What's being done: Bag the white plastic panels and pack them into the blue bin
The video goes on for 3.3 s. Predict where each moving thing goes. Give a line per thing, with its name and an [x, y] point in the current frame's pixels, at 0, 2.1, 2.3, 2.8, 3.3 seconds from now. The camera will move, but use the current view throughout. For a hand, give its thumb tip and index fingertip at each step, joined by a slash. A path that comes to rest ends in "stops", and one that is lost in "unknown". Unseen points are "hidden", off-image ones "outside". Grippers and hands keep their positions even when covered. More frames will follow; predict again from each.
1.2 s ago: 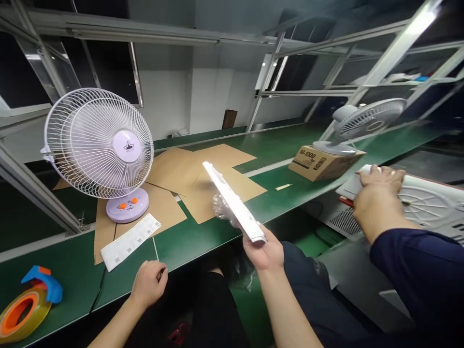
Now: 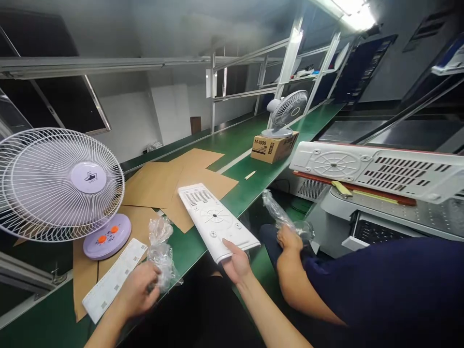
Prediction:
white plastic panel: [216, 219] [213, 225] [218, 222] [215, 221] [232, 226]
clear plastic bag: [162, 253] hidden [174, 262] [181, 258] [167, 220]
right hand: [222, 239]/[227, 226] [224, 244]/[221, 234] [223, 242]/[225, 233] [219, 243]/[225, 231] [238, 258]/[243, 239]

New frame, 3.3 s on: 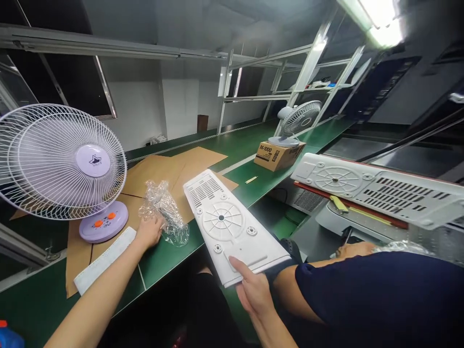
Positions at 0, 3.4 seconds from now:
white plastic panel: [228, 225] [233, 276]
clear plastic bag: [165, 212] [148, 204]
left hand: [161, 232]/[163, 219] [137, 231]/[140, 227]
right hand: [231, 255]/[237, 238] [273, 316]/[262, 286]

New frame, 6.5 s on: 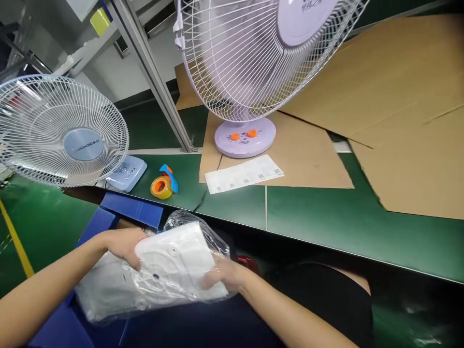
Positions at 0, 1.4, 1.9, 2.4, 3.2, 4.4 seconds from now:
white plastic panel: [156, 273] [123, 252] [125, 253] [120, 252] hidden hidden
clear plastic bag: [160, 269] [124, 246] [126, 249] [120, 249] hidden hidden
left hand: [136, 274]/[146, 261] [124, 258]/[120, 258] [125, 259]/[123, 257] [121, 250]/[114, 245] [163, 227]/[166, 227] [245, 201]/[249, 205]

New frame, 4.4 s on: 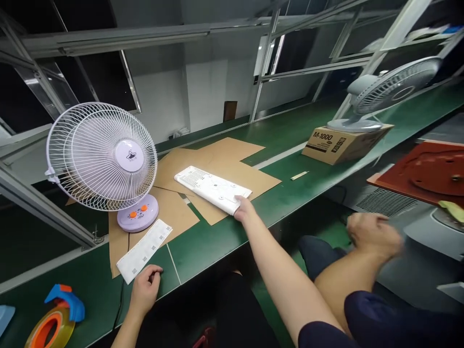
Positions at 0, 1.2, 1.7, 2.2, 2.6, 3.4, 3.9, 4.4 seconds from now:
white plastic panel: [212, 189] [239, 219] [247, 212] [244, 213] [243, 212] [245, 212] [248, 213] [248, 215]
clear plastic bag: hidden [201, 231] [191, 234] [189, 231] [188, 229] [197, 248] [192, 208] [180, 204]
left hand: [156, 272]/[161, 273] [197, 245]/[197, 240] [175, 223]/[175, 224] unknown
right hand: [232, 197]/[231, 192] [243, 236]/[241, 221] [245, 231]/[250, 220] [245, 233]/[247, 222] stops

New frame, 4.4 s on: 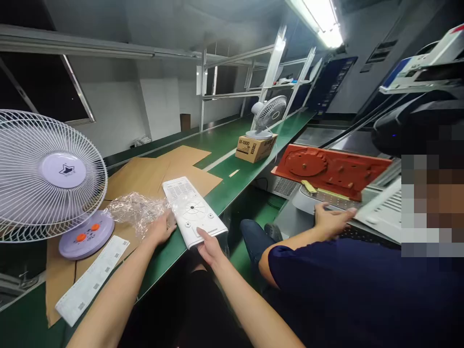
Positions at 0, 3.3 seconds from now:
white plastic panel: [193, 210] [220, 277]
clear plastic bag: [138, 213] [161, 196]
left hand: [175, 225]/[169, 211] [145, 219]/[147, 218]
right hand: [197, 227]/[200, 218] [250, 318]/[249, 289]

